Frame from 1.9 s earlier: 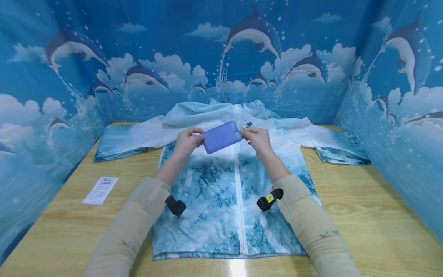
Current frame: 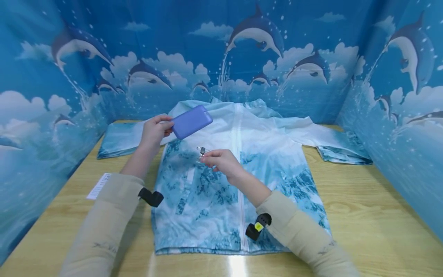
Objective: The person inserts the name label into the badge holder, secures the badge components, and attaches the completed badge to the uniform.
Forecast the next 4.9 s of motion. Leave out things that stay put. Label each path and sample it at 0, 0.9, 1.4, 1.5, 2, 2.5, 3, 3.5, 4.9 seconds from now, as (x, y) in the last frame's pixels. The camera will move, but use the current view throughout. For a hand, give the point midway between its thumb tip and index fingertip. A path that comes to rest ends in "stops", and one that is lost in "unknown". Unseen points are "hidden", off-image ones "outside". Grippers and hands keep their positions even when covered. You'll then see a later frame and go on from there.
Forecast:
purple badge holder frame with clear window: (192, 122) (194, 125) (197, 126) (197, 127) (199, 128) (200, 130) (203, 130) (208, 133) (220, 138)
purple badge holder back plate: (192, 122) (194, 125) (197, 126) (197, 127) (199, 128) (200, 130) (203, 130) (208, 133) (220, 138)
small metal badge clip: (201, 152) (184, 174) (183, 184) stops
left hand: (172, 120) (174, 124) (177, 124) (177, 124) (179, 124) (180, 126) (183, 125) (190, 126) (205, 129)
right hand: (200, 160) (183, 179) (181, 189) (181, 190) (182, 193) (183, 185) (202, 156) (224, 134) (232, 137)

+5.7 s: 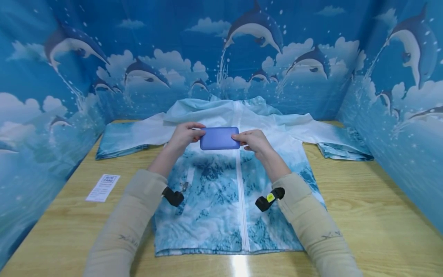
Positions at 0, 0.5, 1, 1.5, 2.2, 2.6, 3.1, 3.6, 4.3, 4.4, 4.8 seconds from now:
purple badge holder frame with clear window: (219, 138) (219, 139) (216, 135) (219, 135) (225, 142) (227, 152) (227, 157) (224, 155) (217, 142) stops
purple badge holder back plate: (219, 138) (219, 139) (216, 135) (219, 135) (225, 142) (227, 152) (227, 157) (224, 155) (217, 142) stops
left hand: (205, 129) (204, 132) (200, 129) (201, 134) (207, 144) (212, 142) (216, 145) (212, 143) (202, 135) stops
right hand: (233, 137) (232, 137) (230, 139) (231, 136) (235, 133) (232, 139) (229, 145) (228, 144) (228, 145) (229, 146) (231, 143)

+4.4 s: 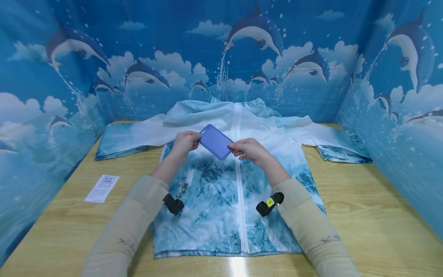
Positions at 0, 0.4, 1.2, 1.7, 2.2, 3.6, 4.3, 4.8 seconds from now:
purple badge holder frame with clear window: (216, 142) (218, 141) (222, 142) (221, 144) (223, 143) stops
left hand: (200, 135) (201, 137) (205, 142) stops
right hand: (228, 147) (230, 144) (234, 141) stops

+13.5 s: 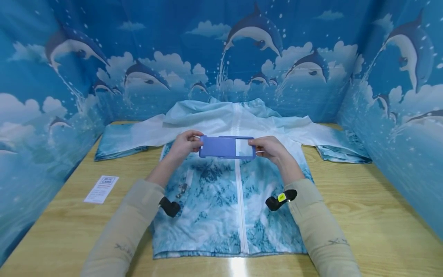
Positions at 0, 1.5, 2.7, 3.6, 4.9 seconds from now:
purple badge holder back plate: (217, 147) (204, 147) (180, 160) (177, 168) (177, 170)
left hand: (203, 139) (188, 138) (164, 150) (161, 159) (138, 160)

